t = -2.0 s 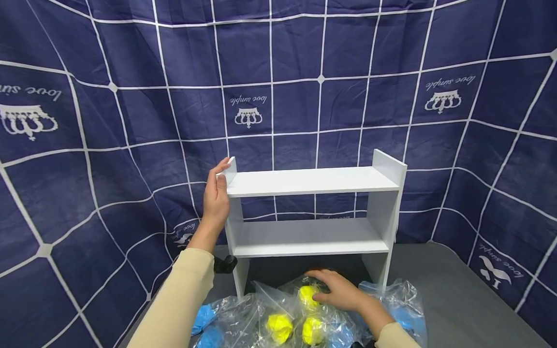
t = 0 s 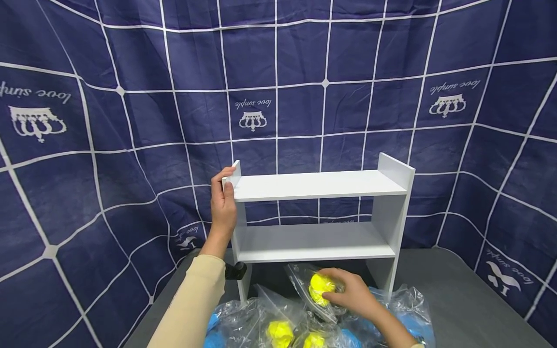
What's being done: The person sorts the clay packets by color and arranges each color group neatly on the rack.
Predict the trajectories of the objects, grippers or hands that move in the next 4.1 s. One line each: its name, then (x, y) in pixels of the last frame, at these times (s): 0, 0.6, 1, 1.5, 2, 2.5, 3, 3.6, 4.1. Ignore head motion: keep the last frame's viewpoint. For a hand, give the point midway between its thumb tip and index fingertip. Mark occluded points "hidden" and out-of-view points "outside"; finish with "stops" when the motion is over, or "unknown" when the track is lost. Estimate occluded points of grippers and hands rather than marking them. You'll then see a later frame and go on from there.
yellow clay packet: (320, 288) (323, 284) (331, 250) (349, 183) (361, 168) (357, 171) stops
right hand: (317, 288) (321, 282) (334, 247) (355, 179) (364, 162) (359, 165) (357, 163) (344, 186) (313, 242)

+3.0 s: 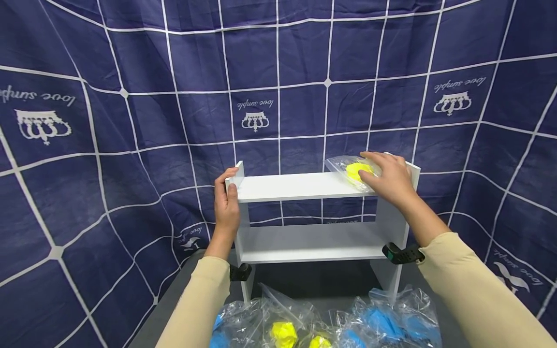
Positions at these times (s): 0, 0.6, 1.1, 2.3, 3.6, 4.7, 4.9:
yellow clay packet: (284, 334) (284, 334) (284, 334) (284, 334) (286, 333) (291, 298) (297, 275)
right hand: (360, 163) (347, 186) (316, 243) (275, 332) (278, 342) (289, 298) (297, 277)

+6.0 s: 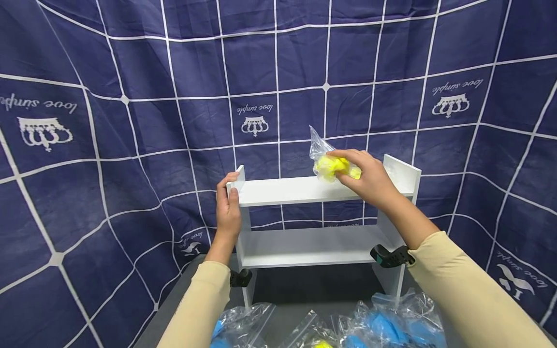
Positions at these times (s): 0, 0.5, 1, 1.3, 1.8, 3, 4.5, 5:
yellow clay packet: (331, 166) (336, 180) stops
right hand: (331, 165) (336, 177) (337, 175) (339, 169) (339, 186) (316, 322) outside outside

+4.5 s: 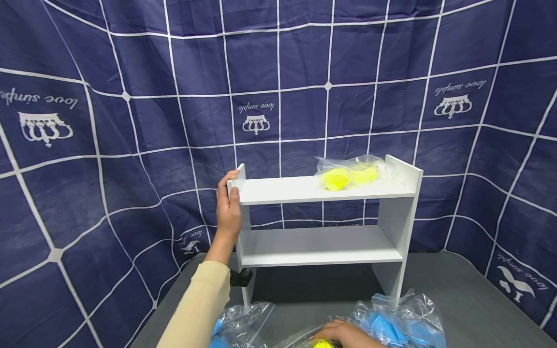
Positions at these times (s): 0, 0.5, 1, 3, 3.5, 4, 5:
yellow clay packet: (323, 344) (322, 342) (315, 334) (303, 164) (302, 178) stops
right hand: outside outside (309, 341) (301, 162) (301, 174) (299, 172) (330, 209)

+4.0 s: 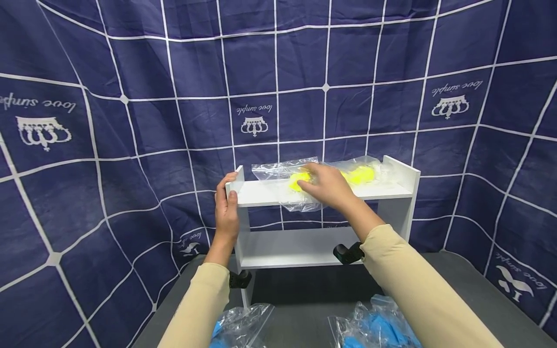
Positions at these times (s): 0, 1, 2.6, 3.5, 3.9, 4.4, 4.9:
blue clay packet: (418, 332) (418, 332) (418, 332) (422, 335) (423, 333) (418, 304) (388, 260)
right hand: (297, 174) (327, 211) (411, 336) (416, 340) (417, 336) (409, 308) (380, 265)

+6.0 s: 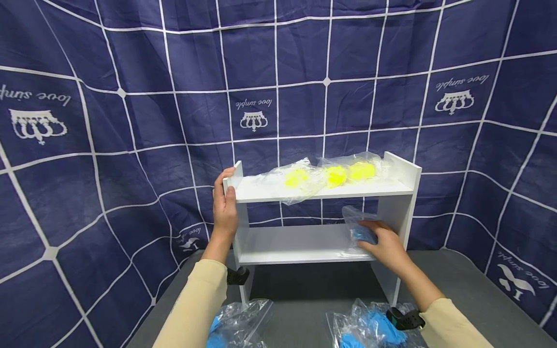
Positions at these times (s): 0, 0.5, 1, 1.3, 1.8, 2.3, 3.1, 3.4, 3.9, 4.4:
blue clay packet: (384, 327) (384, 327) (384, 327) (384, 327) (384, 327) (384, 327) (385, 327) (385, 326) (394, 315) (402, 302)
right hand: (359, 235) (357, 235) (364, 244) (372, 255) (380, 303) (383, 331) (380, 335) (381, 337) (393, 322) (402, 308)

